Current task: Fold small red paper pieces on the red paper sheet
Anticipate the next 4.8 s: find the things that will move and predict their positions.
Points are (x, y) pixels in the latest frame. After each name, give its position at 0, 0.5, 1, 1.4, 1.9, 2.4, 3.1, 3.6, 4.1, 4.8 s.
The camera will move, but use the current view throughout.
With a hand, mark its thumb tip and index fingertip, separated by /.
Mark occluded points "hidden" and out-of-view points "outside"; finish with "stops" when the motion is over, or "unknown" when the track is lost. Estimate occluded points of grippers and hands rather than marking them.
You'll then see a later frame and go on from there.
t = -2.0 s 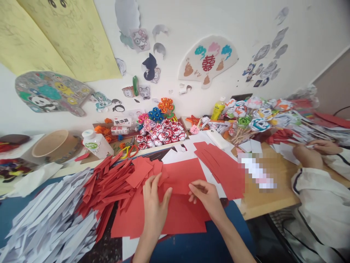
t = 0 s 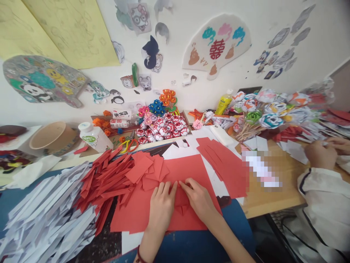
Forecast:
left hand: (172, 192)/(177, 182) (172, 192)/(177, 183) (173, 186)/(177, 184) (174, 189)/(178, 183) (172, 192)/(177, 183) (172, 191)/(177, 183) (173, 194)/(179, 182) (172, 193)/(178, 181) (167, 194)/(177, 182) (173, 187)/(175, 192)

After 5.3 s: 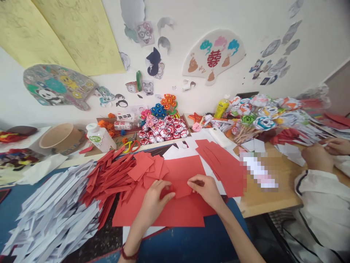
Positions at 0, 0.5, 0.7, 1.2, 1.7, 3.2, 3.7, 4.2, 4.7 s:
left hand: (173, 191)/(173, 187) (172, 186)/(173, 189) (172, 185)/(174, 186) (173, 184)/(178, 184) (172, 186)/(176, 184) (169, 190)/(177, 186) (168, 191)/(176, 189) (171, 193)/(179, 183) (169, 194)/(175, 183)
right hand: (188, 181)/(188, 184) (189, 184)/(189, 186) (190, 185)/(189, 187) (189, 185)/(188, 186) (189, 183)/(185, 184) (189, 187)/(185, 189) (187, 186)/(186, 190) (195, 192)/(182, 183) (189, 192)/(182, 181)

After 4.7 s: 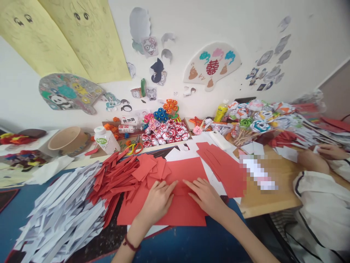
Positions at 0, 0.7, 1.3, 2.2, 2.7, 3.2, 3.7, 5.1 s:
left hand: (172, 193)/(178, 183) (173, 192)/(175, 193) (174, 191)/(176, 193) (173, 188)/(174, 190) (171, 190)/(179, 185) (165, 194)/(177, 189) (171, 187)/(176, 185) (175, 194)/(176, 200)
right hand: (191, 191)/(184, 181) (190, 188)/(189, 191) (189, 189)/(189, 190) (189, 186)/(191, 188) (191, 185)/(191, 183) (191, 186)/(191, 184) (191, 187)/(188, 182) (186, 189)/(183, 194)

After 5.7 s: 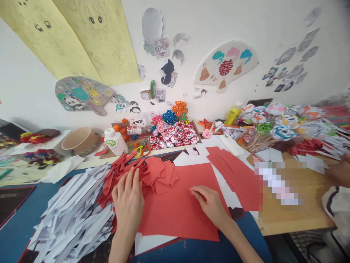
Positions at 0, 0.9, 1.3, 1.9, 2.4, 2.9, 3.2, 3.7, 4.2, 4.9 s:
small red paper piece: hidden (164, 189) (189, 197) (194, 195) (193, 193) (194, 193) (193, 193) (193, 194) stops
left hand: (140, 184)/(141, 171) (153, 189)/(159, 181) (174, 204)/(182, 201) (184, 211)/(192, 198) (185, 209)/(192, 196) (186, 208)/(192, 194) (186, 208)/(192, 195) (183, 208)/(192, 195) (182, 209)/(192, 195) (179, 206)/(186, 194)
right hand: (196, 192)/(190, 191) (196, 192)/(194, 178) (203, 203)/(197, 204) (201, 190)/(197, 193) (205, 206)/(195, 195) (205, 206)/(196, 194) (206, 207)/(196, 193) (205, 207)/(195, 195) (205, 209)/(195, 196) (206, 210)/(195, 195)

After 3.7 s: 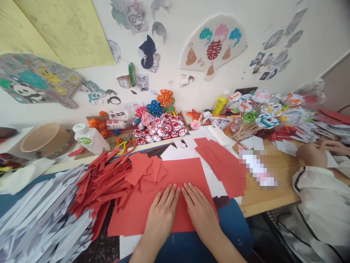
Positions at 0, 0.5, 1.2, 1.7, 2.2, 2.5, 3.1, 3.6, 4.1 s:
small red paper piece: (180, 188) (181, 189) (178, 188) (174, 189) (180, 187) (185, 188) (182, 184) (181, 199) (184, 200)
left hand: (170, 204)/(179, 190) (169, 205)/(180, 190) (167, 203)/(173, 190) (167, 205)/(173, 191) (166, 202)/(171, 190) (174, 193)/(181, 185) (182, 195)/(184, 191) (175, 187)/(176, 191) (174, 188)/(177, 189)
right hand: (192, 201)/(183, 189) (193, 202)/(183, 190) (194, 202)/(182, 189) (189, 201)/(177, 189) (215, 206)/(195, 190) (209, 196)/(196, 184) (181, 191)/(178, 184) (183, 187)/(186, 196) (186, 184)/(183, 183)

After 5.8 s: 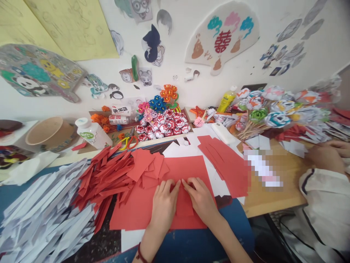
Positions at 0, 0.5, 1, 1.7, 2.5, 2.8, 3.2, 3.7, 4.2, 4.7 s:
small red paper piece: (184, 199) (184, 199) (182, 198) (184, 200) (181, 197) (183, 185) (185, 186) (187, 196) stops
left hand: (175, 191)/(181, 181) (174, 192)/(181, 180) (168, 198)/(177, 186) (170, 195)/(180, 184) (177, 183)/(178, 186) (174, 186)/(175, 185) (175, 187)/(174, 202) (181, 184)/(179, 190) (178, 186)/(182, 180) (177, 188)/(182, 180)
right hand: (190, 188)/(180, 180) (192, 188)/(181, 180) (194, 189)/(183, 180) (198, 193)/(187, 184) (187, 185)/(188, 190) (198, 188)/(197, 194) (195, 199)/(194, 200) (191, 184)/(190, 189) (191, 181)/(188, 181) (191, 184)/(184, 178)

